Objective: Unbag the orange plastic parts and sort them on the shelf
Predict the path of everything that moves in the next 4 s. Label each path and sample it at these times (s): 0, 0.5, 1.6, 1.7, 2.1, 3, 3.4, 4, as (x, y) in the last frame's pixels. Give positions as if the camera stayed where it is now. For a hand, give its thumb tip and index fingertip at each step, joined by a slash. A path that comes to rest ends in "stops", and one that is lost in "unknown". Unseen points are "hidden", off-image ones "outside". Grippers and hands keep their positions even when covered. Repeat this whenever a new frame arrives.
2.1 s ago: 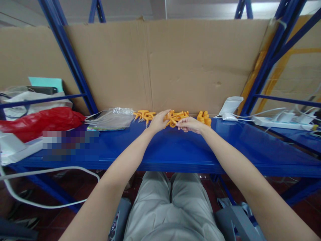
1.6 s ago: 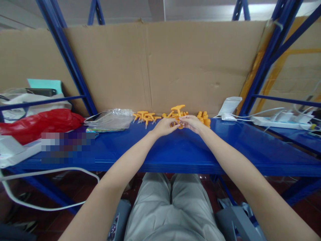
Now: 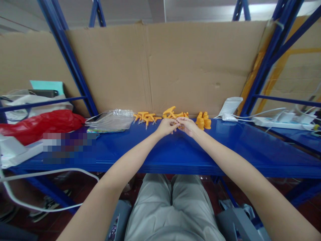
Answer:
orange T-handle corkscrew: (171, 112) (174, 112) (146, 114) (146, 114) (146, 115) hidden hidden hidden
orange plastic corkscrew sleeve: hidden hidden hidden hidden hidden (177, 124) (179, 118) (178, 116)
left hand: (180, 125)/(180, 127) (179, 123)/(178, 125) (148, 120)/(149, 119) unknown
right hand: (175, 119)/(177, 119) (176, 119)/(176, 118) (176, 123)/(175, 123) (176, 124)/(175, 123) (176, 124)/(174, 124) (177, 114)/(172, 119) (179, 114)/(178, 118) (180, 109)/(177, 115)

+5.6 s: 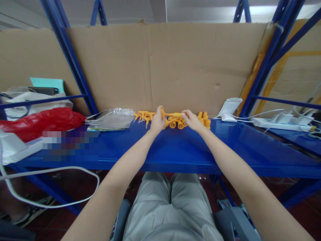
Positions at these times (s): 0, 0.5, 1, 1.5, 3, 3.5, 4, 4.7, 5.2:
orange T-handle corkscrew: (165, 114) (164, 113) (164, 113) (163, 113) (164, 114) (165, 114) (165, 115) (171, 118) (179, 114)
orange plastic corkscrew sleeve: (178, 115) (179, 114) (179, 113) (185, 114) (209, 128) (209, 129) (209, 126) stops
left hand: (163, 118)/(163, 106) (164, 118)/(163, 107) (165, 116)/(163, 106) (165, 115)/(162, 106) (165, 117)/(163, 107) (164, 118)/(164, 107) (165, 119)/(166, 107) (169, 122)/(173, 113) (176, 121)/(177, 113)
right hand: (181, 114)/(179, 113) (181, 117)/(179, 111) (180, 114)/(179, 110) (188, 117)/(184, 112) (208, 127)/(206, 124) (207, 125)/(207, 122) (202, 117)/(202, 116) (174, 125)/(176, 127) (175, 121)/(178, 125)

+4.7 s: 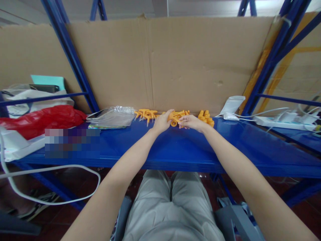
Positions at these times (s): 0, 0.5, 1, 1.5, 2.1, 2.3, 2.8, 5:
orange T-handle corkscrew: (172, 116) (180, 113) (182, 112) (181, 111) (150, 113) (150, 111) hidden hidden
left hand: (170, 120)/(174, 111) (177, 119)/(178, 111) (184, 127)/(183, 129) (180, 124)/(179, 126) (155, 118)/(156, 119) (156, 118)/(155, 120) (162, 117)/(164, 116) (167, 110)/(169, 104)
right hand: (176, 123)/(177, 125) (177, 119)/(180, 123) (177, 117)/(182, 121) (179, 119)/(180, 120) (180, 130)/(176, 122) stops

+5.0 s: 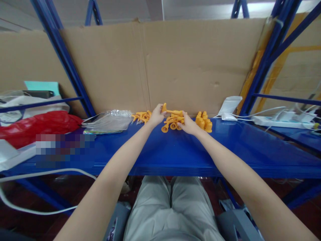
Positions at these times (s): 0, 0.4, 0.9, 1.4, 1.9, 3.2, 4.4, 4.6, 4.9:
orange plastic corkscrew sleeve: (178, 112) (179, 114) (179, 110) (177, 112) (177, 113) (183, 113) (181, 118) stops
left hand: (164, 112)/(166, 107) (166, 116)/(167, 106) (163, 113)/(162, 101) (161, 113)/(160, 102) (160, 114)/(161, 104) (161, 115)/(160, 105) (163, 117)/(163, 106) stops

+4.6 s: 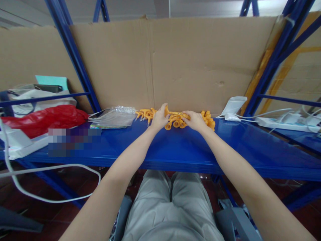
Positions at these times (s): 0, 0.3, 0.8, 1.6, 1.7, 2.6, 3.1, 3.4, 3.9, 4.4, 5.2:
orange T-handle corkscrew: (168, 112) (168, 112) (167, 112) (167, 111) (167, 111) (169, 113) (172, 115) (175, 115) (177, 111) (179, 110) (183, 112)
orange plastic corkscrew sleeve: (185, 116) (186, 117) (194, 116) (195, 121) (196, 121) (199, 123) stops
left hand: (167, 115)/(168, 104) (168, 115)/(169, 104) (166, 114)/(167, 104) (166, 114)/(166, 104) (166, 114)/(166, 104) (168, 116)/(169, 106) (170, 118)/(174, 110) (171, 115)/(175, 113) (183, 124)/(183, 123) (182, 123)/(181, 122) (180, 123)/(179, 123)
right hand: (183, 117)/(180, 113) (183, 118)/(181, 114) (192, 118)/(190, 115) (195, 121)/(196, 118) (197, 121)/(196, 118) (191, 116)/(189, 115) (177, 121)/(176, 120) (176, 120)/(175, 117) (180, 116)/(179, 113) (179, 117)/(178, 114) (179, 120)/(180, 119)

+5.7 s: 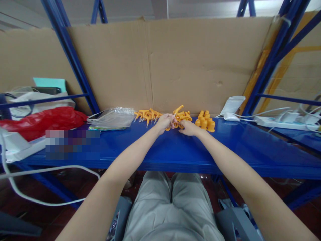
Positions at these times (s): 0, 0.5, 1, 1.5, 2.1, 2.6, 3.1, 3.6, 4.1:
orange T-handle corkscrew: (178, 111) (163, 105) (157, 110) (157, 114) (158, 115) (158, 115) (158, 115) hidden hidden
orange corkscrew with sleeve: hidden hidden hidden hidden (167, 126) (170, 113) (173, 112) (173, 117) (173, 115)
left hand: (175, 116)/(174, 117) (164, 114)/(165, 113) (160, 114)/(162, 111) (159, 119)/(159, 116) (171, 126)/(170, 126) (173, 114)/(172, 117) (173, 116)/(174, 115) (167, 118)/(165, 108) (164, 116)/(166, 103)
right hand: (179, 130)/(176, 126) (179, 132)/(174, 124) (179, 132)/(174, 124) (179, 132)/(173, 124) (178, 132)/(174, 124) (173, 124)/(170, 117) (178, 120)/(172, 113) (179, 119)/(174, 117) (178, 112)/(177, 116)

